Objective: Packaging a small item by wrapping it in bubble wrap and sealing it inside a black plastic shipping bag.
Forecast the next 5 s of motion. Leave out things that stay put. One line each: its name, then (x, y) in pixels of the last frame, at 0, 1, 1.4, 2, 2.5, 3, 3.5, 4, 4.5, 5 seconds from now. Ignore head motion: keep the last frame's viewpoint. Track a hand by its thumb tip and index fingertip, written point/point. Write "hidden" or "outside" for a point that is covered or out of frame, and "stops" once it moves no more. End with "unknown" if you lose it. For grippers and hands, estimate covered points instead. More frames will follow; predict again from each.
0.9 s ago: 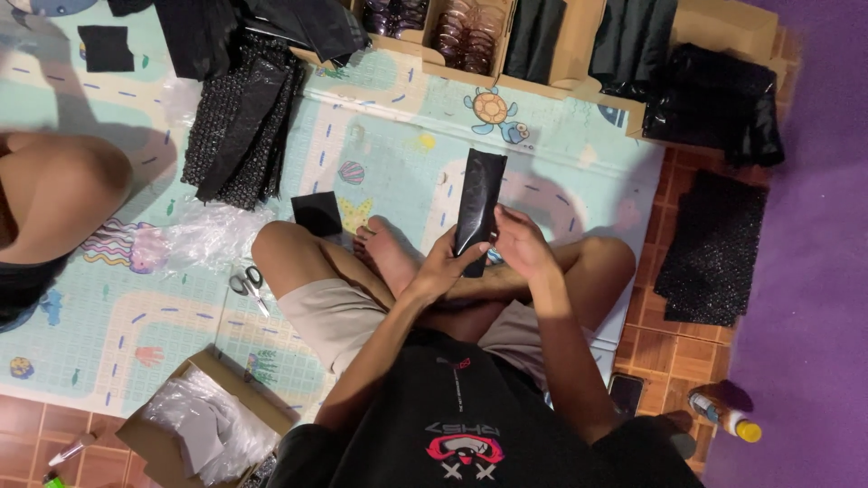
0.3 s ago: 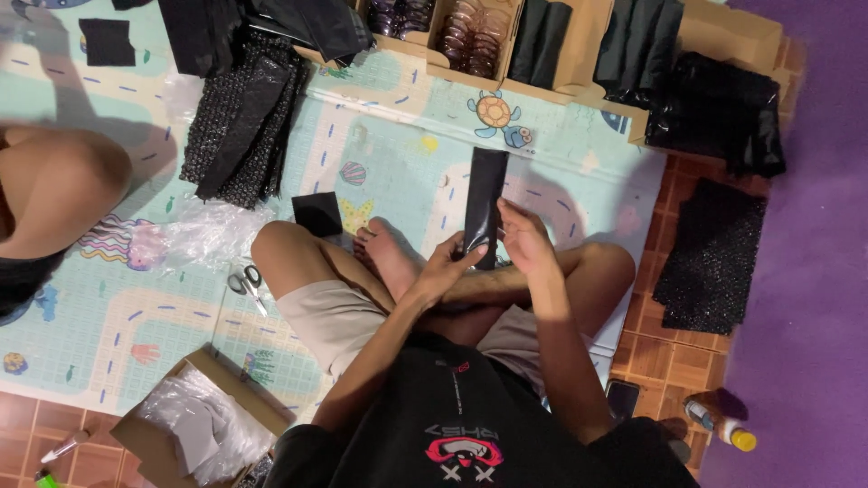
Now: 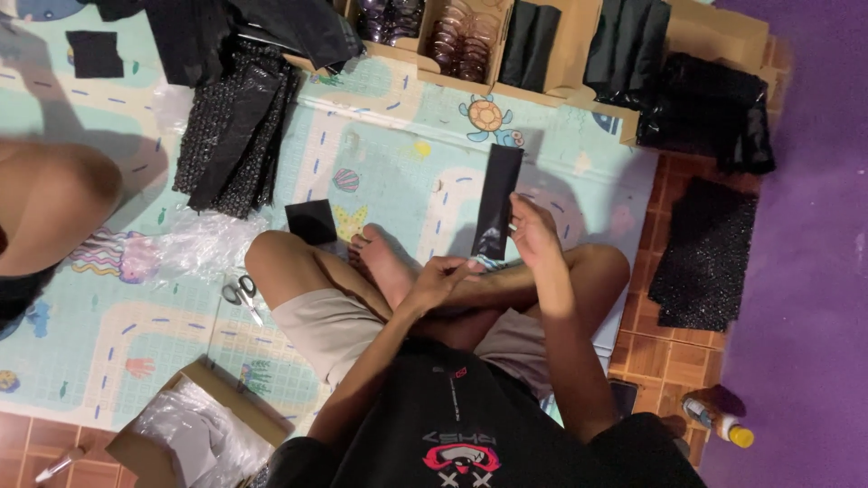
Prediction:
long black plastic-wrapped package: (498, 202) (571, 21) (561, 49) (559, 50) (564, 52) (563, 49) (561, 54) (561, 47) (561, 50) (560, 56)
left hand: (477, 261)/(482, 267) (472, 240)/(449, 202) stops
right hand: (512, 195)/(507, 195) (563, 29)/(580, 28) (556, 53)/(562, 51) (554, 46)/(567, 44) (563, 50)/(575, 36) (554, 64)/(572, 40) (550, 75)/(568, 53) (552, 24)/outside (554, 46)/(573, 20) (564, 50)/(558, 44)

